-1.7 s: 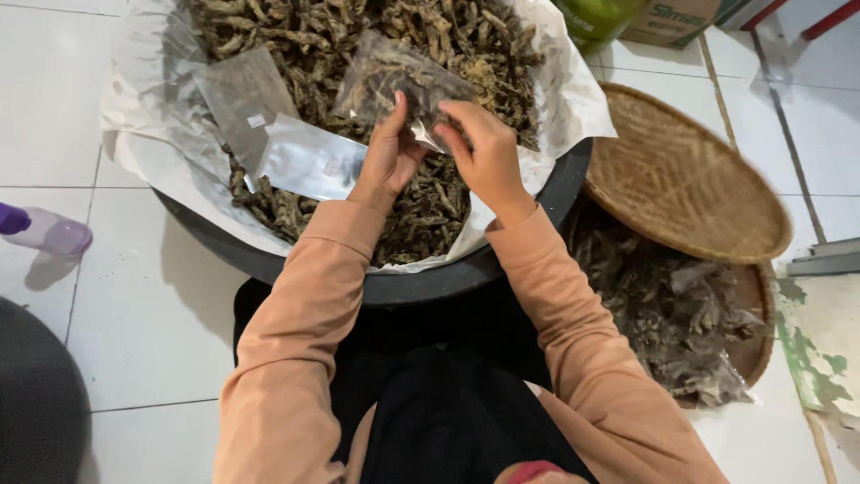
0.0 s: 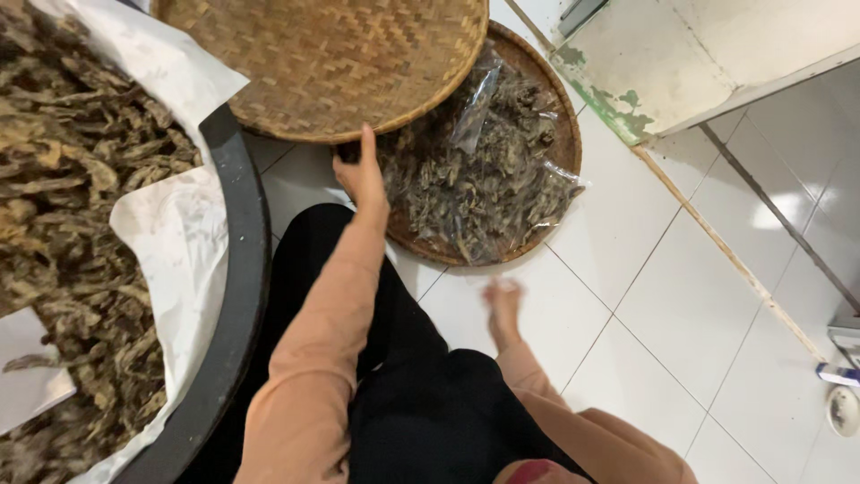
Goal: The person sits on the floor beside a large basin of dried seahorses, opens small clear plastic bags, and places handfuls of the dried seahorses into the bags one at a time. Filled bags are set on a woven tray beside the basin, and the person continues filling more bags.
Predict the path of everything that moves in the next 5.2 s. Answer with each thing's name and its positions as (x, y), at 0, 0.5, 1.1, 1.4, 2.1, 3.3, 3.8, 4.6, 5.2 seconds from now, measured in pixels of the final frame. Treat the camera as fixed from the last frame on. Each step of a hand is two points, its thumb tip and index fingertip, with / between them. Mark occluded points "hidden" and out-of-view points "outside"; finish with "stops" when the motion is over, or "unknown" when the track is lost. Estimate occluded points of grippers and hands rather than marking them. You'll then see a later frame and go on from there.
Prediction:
empty round woven tray: (329, 47) (323, 32) outside outside (511, 167) (594, 160) (594, 160) (547, 203) (466, 149)
round woven tray of filled bags: (477, 155) (474, 143) (463, 48) (472, 19) outside outside outside outside hidden
clear plastic bag with small white label: (20, 363) (20, 363) (20, 363) (20, 363) (20, 363) (20, 363) (20, 363) (20, 363) outside
left hand: (371, 129)/(335, 160) (348, 100)/(357, 102) outside outside (419, 268)/(423, 254) (383, 176)/(350, 163) (382, 178)/(350, 165) (380, 157)/(360, 138) outside
right hand: (499, 267)/(509, 268) (451, 246)/(441, 242) (432, 141)/(429, 140) (465, 87)/(459, 85) (636, 233)/(641, 233) (464, 3)/outside outside (406, 213)/(431, 176) (426, 254)/(420, 229)

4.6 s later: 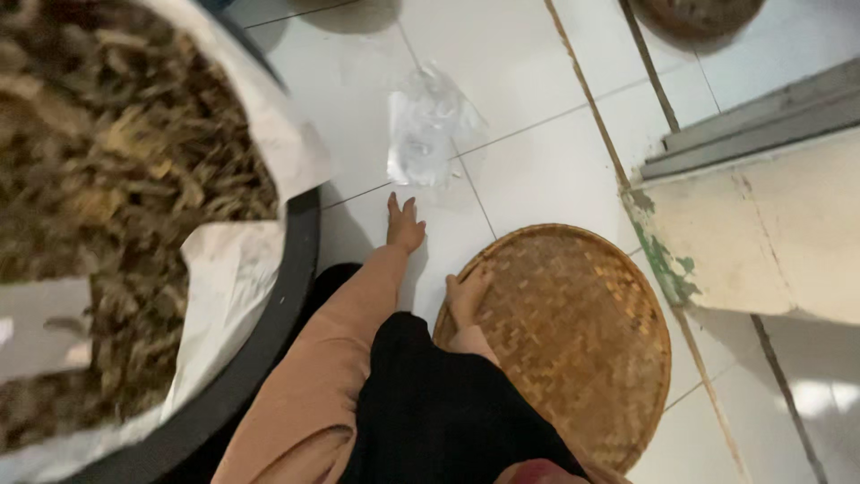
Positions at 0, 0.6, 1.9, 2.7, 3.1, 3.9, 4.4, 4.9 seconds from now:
empty round woven tray: (564, 347) (505, 267) (308, 440) stops
clear plastic bag with small white label: (40, 323) outside outside outside (15, 388) outside outside outside
left hand: (431, 220)/(420, 195) (53, 258)/(43, 229) outside (5, 257)/outside (51, 281)/(36, 268) (66, 277)/(68, 263) (104, 258)/(56, 246) (208, 260)/(193, 223)
right hand: (434, 281)/(470, 257) (436, 325)/(440, 300) (46, 199)/(84, 211) (112, 195)/(106, 201) (115, 263)/(113, 237) (95, 320)/(63, 319) (111, 270)/(58, 245) (151, 243)/(120, 159)

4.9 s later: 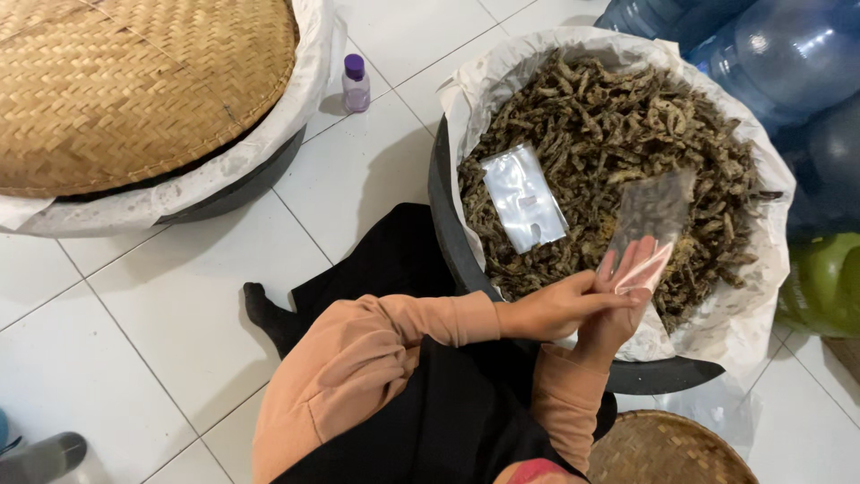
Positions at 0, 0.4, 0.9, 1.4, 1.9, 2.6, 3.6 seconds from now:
clear plastic bag with small white label: (649, 231) (641, 236) (558, 181) (527, 172) (542, 205) (577, 228) (576, 233)
handful of dried seahorses: hidden hidden hidden hidden hidden (621, 331) (653, 253)
left hand: (605, 309)/(627, 293) (627, 308)/(622, 242) (568, 139)/(566, 128) (509, 129)/(504, 136) (534, 155)/(524, 169) (543, 182)/(555, 200) (548, 193)/(571, 214)
right hand: (627, 280)/(664, 247) (607, 253)/(643, 225) (562, 287)/(553, 259) (592, 425)/(585, 407) (598, 312)/(644, 324) (601, 347)/(604, 333) (651, 266)/(649, 244)

